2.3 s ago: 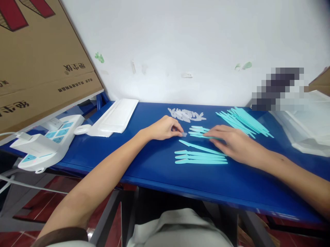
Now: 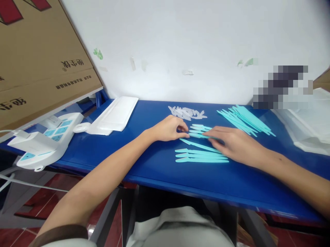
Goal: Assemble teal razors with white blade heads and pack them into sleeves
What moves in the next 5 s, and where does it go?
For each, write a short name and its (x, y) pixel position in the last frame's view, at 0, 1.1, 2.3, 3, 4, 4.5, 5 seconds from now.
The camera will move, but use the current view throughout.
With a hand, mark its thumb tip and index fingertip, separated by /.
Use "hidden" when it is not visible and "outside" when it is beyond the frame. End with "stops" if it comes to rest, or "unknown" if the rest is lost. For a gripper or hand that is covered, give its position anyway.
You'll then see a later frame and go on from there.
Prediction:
translucent white blade head: (188, 135) (193, 135) (195, 138) stops
left hand: (191, 138)/(189, 135) (179, 124)/(178, 125) (174, 121)/(180, 117) (166, 119)/(172, 121) (161, 117)/(165, 119) (167, 118)/(168, 120) (170, 125)/(170, 123)
right hand: (211, 139)/(202, 137) (211, 137)/(203, 135) (206, 145)/(207, 140) (207, 144)/(210, 150) (204, 145)/(207, 149) (207, 142)/(206, 145) (206, 147)/(204, 148)

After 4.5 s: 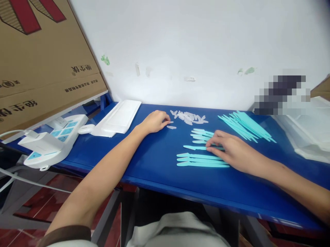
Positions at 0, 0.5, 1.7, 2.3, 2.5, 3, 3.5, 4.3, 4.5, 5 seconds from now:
teal razor: (203, 148) (201, 150) (204, 151) (212, 140) (212, 140) (208, 143) (207, 145) (206, 146) (207, 145) (208, 148)
teal razor: (201, 156) (201, 156) (205, 152) (213, 141) (213, 141) (208, 151) hidden hidden hidden hidden
translucent white blade head: (172, 127) (173, 127) (179, 131) (185, 140) (185, 140) (186, 143) stops
left hand: (169, 122)/(170, 124) (172, 129)/(172, 127) (173, 133)/(176, 133) (180, 140)/(184, 141) (181, 140)/(184, 142) (182, 144)/(185, 145) (182, 145)/(186, 146) stops
right hand: (208, 147)/(207, 150) (207, 151)/(205, 152) (210, 153)/(202, 153) (213, 141)/(208, 143) (212, 142)/(211, 143) (213, 145)/(201, 142) (209, 148)/(199, 145) (211, 149)/(198, 144) (211, 147)/(199, 143) (211, 150)/(199, 147)

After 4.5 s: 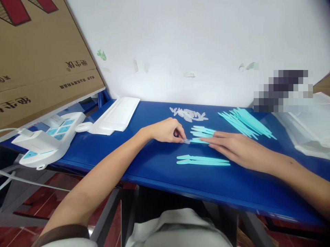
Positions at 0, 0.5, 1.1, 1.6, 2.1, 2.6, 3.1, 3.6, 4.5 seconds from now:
translucent white blade head: (187, 141) (187, 142) (196, 144) (196, 139) stops
left hand: (183, 143)/(186, 143) (184, 143)/(187, 144) (193, 145)/(196, 146) (183, 119)/(186, 116) (172, 121)/(179, 123) (181, 123)/(187, 119) (174, 124)/(177, 124) (178, 127)/(178, 127) (177, 128)/(181, 124)
right hand: (211, 145)/(198, 140) (211, 147)/(199, 144) (208, 148)/(202, 146) (215, 137)/(210, 135) (213, 138)/(211, 137) (209, 154)/(210, 158) (207, 162)/(200, 161) (206, 161)/(198, 160) (208, 156)/(199, 157)

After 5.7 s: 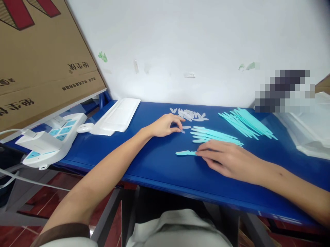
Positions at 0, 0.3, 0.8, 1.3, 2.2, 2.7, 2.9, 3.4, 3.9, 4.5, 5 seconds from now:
pair of teal razors: (197, 154) (198, 153) (199, 151) (199, 153) (208, 142) (209, 137) (207, 141) (204, 143) (195, 145) (199, 142) (208, 141)
translucent white blade head: (183, 131) (186, 133) (182, 132) (180, 127) (183, 132) (184, 142) (184, 142) (185, 143) (190, 144) (190, 139) hidden
left hand: (181, 131)/(182, 132) (184, 133)/(186, 135) (180, 132)/(181, 133) (179, 126)/(176, 127) (181, 133)/(181, 133) (183, 146)/(184, 142) (183, 146)/(183, 143) (183, 146)/(185, 141) (190, 149)/(191, 145) (199, 132)/(197, 133) (163, 106)/(162, 107)
right hand: (206, 158)/(196, 156) (208, 156)/(197, 156) (209, 156)/(198, 155) (209, 156)/(198, 155) (214, 145)/(208, 144) (216, 141)/(207, 136) (212, 146)/(203, 142) (214, 146)/(199, 140) (210, 151)/(194, 144) (207, 145)/(198, 141) (213, 140)/(208, 133)

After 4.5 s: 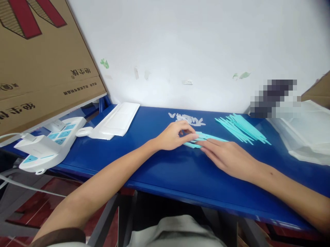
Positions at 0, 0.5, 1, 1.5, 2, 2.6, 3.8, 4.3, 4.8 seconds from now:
pair of teal razors: (197, 146) (205, 145) hidden hidden hidden hidden hidden hidden hidden
white packaging sleeve: (121, 119) (121, 119) (121, 119) (122, 119) (144, 101) (176, 124) (176, 152) (172, 146) (177, 138)
bunch of capped teal razors: (210, 138) (208, 141) (209, 142) (211, 143) (211, 148) (219, 143) (222, 151) (218, 149) (213, 110)
left hand: (197, 136)/(195, 137) (162, 111)/(161, 112) (154, 114)/(151, 112) (139, 117)/(129, 106) (139, 85)/(146, 89) (171, 111)/(172, 104) (191, 179)/(203, 147) (198, 164)/(199, 142) (214, 130)/(199, 121)
right hand: (204, 149)/(196, 145) (210, 145)/(205, 137) (213, 144)/(210, 138) (219, 148)/(207, 133) (220, 149)/(215, 149) (207, 149)/(215, 148) (223, 150)/(231, 153) (225, 151)/(222, 148) (206, 118)/(213, 112)

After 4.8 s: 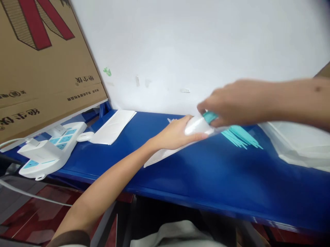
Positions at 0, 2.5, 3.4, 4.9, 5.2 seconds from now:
white packaging sleeve: (178, 143) (300, 135) (317, 133) stops
bunch of teal razor handles: hidden (229, 134) (225, 129) (197, 161) (197, 161)
left hand: (210, 136)/(197, 127) (145, 119)/(139, 117) (142, 115)/(141, 116) (173, 129)/(165, 136) (173, 130)/(169, 136)
right hand: (203, 125)/(209, 119) (276, 109)/(278, 113) (225, 134)/(226, 132) (240, 127)/(248, 133) (235, 133)/(233, 129)

